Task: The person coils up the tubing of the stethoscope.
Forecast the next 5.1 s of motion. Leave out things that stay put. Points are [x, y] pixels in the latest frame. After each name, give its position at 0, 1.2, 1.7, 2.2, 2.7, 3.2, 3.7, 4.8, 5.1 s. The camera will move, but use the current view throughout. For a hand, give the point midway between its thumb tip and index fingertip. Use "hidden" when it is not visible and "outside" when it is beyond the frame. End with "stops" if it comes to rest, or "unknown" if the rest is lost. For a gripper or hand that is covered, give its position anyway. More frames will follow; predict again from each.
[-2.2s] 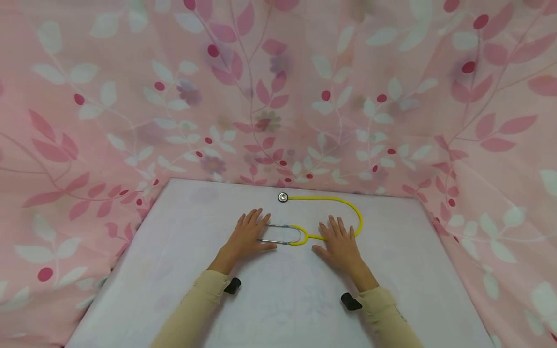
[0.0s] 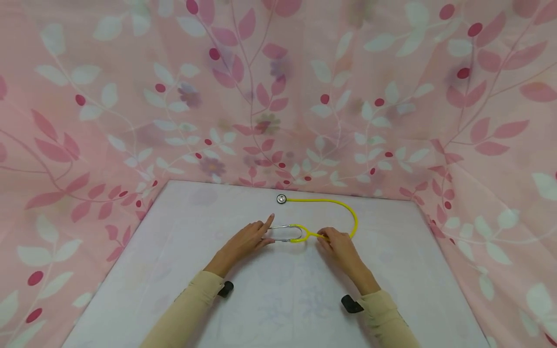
yellow stethoscope: [308, 234] [314, 237] [313, 232] [308, 231] [301, 224] [293, 225] [291, 232] [302, 241] [302, 237]
left hand: [270, 231] [288, 244] [290, 237] [287, 235] [280, 228] [275, 226] [275, 233] [285, 244] [287, 239]
right hand: [318, 239] [304, 222] [295, 225] [288, 231] [283, 237] [281, 256] [285, 257] [295, 224] [296, 225]

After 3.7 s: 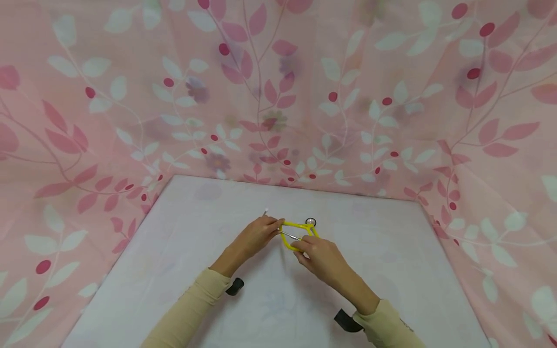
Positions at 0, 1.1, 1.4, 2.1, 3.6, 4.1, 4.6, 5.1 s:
yellow stethoscope: [296, 229] [307, 238] [307, 234] [299, 220] [296, 216] [297, 219] [304, 221] [304, 218]
left hand: [280, 230] [289, 241] [293, 237] [288, 222] [285, 216] [288, 220] [294, 222] [295, 219]
right hand: [291, 254] [301, 221] [301, 223] [291, 228] [297, 224] [297, 212] [306, 208] [306, 216]

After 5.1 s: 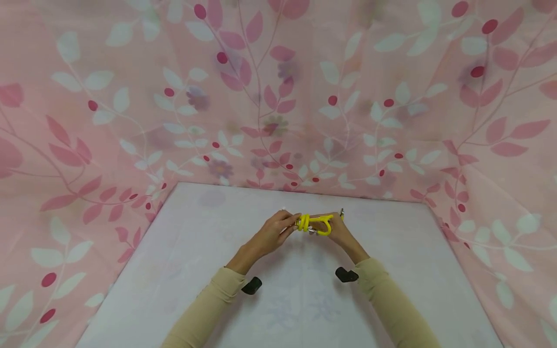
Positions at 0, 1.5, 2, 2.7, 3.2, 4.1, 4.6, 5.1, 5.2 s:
yellow stethoscope: [307, 223] [291, 216] [292, 223] [299, 226] [302, 225] [293, 217] [290, 219] stops
left hand: [298, 224] [279, 216] [282, 223] [288, 226] [292, 225] [283, 217] [279, 218] stops
right hand: [309, 221] [297, 242] [298, 221] [307, 208] [309, 209] [294, 230] [292, 246] [299, 243] [299, 241]

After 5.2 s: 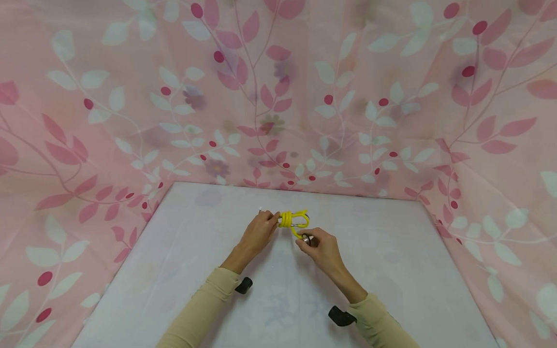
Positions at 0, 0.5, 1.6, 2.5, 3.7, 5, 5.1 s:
left hand: [277, 221] [278, 221] [283, 221] [286, 225] [292, 233] [288, 224] [287, 221]
right hand: [296, 239] [299, 234] [305, 220] [308, 224] [301, 232] [285, 243] [283, 250]

